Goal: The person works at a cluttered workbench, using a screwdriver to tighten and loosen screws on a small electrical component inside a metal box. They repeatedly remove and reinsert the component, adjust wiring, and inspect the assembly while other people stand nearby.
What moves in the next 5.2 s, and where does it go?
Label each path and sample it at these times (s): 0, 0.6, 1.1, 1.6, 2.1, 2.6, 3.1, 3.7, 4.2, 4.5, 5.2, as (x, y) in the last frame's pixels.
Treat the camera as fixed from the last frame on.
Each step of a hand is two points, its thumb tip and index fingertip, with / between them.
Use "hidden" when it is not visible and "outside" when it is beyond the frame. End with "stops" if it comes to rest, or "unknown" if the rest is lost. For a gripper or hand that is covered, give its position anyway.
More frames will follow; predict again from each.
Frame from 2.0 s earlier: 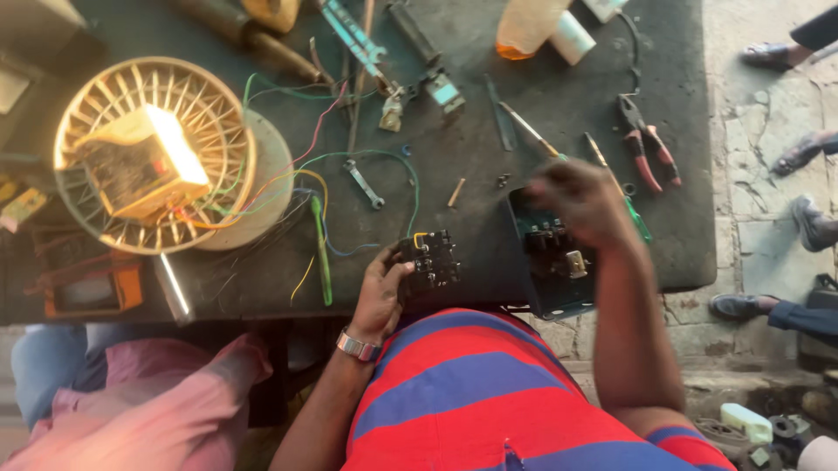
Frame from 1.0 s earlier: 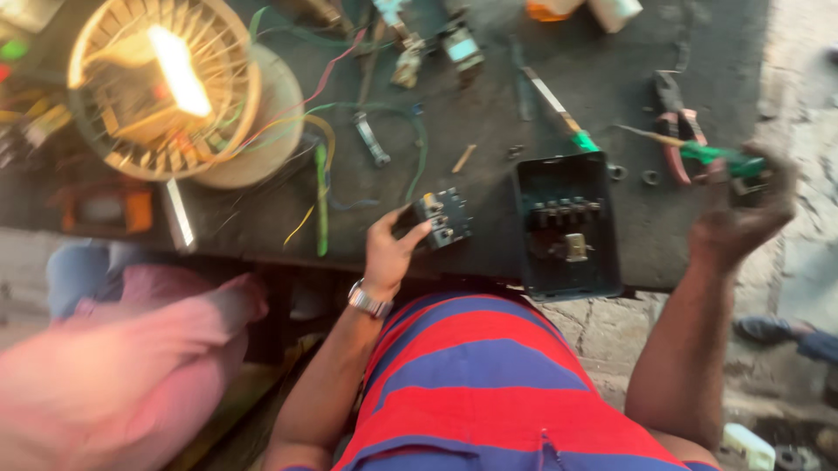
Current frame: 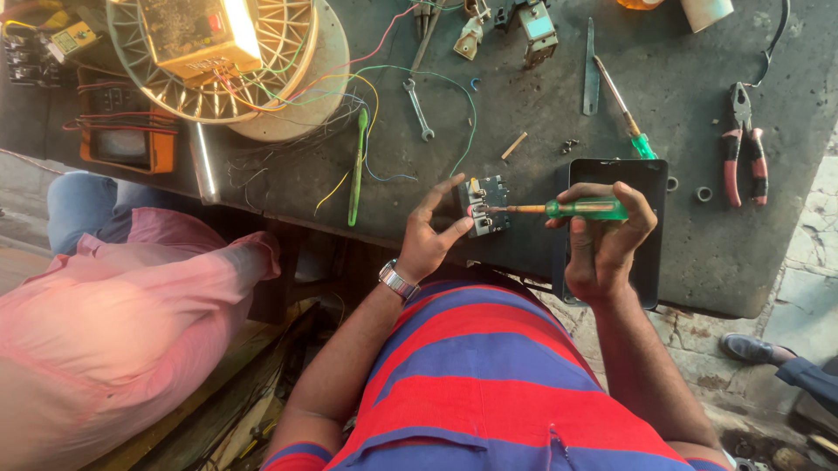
green-handled screwdriver: (557, 209) (554, 205) (557, 209) (549, 210) (550, 205) (558, 217) hidden hidden (548, 199) (540, 198) (526, 205)
small black electrical contactor block: (483, 205) (483, 205) (484, 205) (485, 206) (490, 200) (466, 204) (448, 208) (467, 207) (494, 200) stops
left hand: (471, 221)/(461, 176) (470, 221)/(461, 175) (470, 221)/(461, 175) (470, 220)/(461, 174) (476, 216)/(471, 164) (474, 236)/(471, 169) (462, 233)/(454, 168) (478, 234)/(469, 168) (488, 236)/(476, 165) stops
right hand: (577, 216)/(619, 184) (573, 213)/(610, 185) (574, 217)/(612, 188) (564, 221)/(587, 185) (568, 220)/(577, 180) (557, 228)/(576, 198) (552, 218)/(578, 186) (562, 216)/(586, 178) (568, 202)/(569, 170) (574, 198)/(567, 171) (546, 207)/(542, 181)

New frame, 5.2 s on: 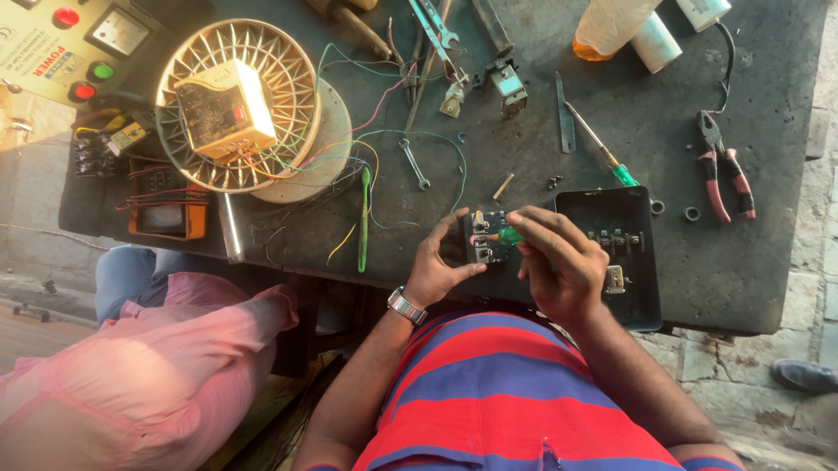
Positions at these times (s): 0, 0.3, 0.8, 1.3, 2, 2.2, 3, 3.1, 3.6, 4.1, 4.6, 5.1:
green-handled screwdriver: (504, 235) (547, 214) (553, 204) (552, 198) (534, 193) (533, 198) (531, 195) (533, 198) (533, 193) (528, 193) (519, 198) (524, 189)
left hand: (486, 270)/(467, 208) (494, 272)/(469, 206) (497, 270)/(493, 224) (495, 269)/(493, 226) (494, 270)/(493, 224) (496, 269)/(493, 222) (498, 270)/(493, 226) (498, 270)/(493, 226) (497, 268)/(492, 224) (496, 269)/(492, 224) (502, 256)/(502, 219) (512, 200)/(510, 206)
right hand: (524, 237)/(514, 214) (550, 215)/(575, 188) (552, 203)/(590, 170) (540, 195)/(588, 166) (544, 195)/(565, 156) (543, 190)/(552, 157) (558, 184)/(550, 152) (554, 185)/(550, 151) (557, 183)/(551, 151) (549, 176)/(550, 146) (547, 175)/(541, 146) (547, 169)/(535, 140)

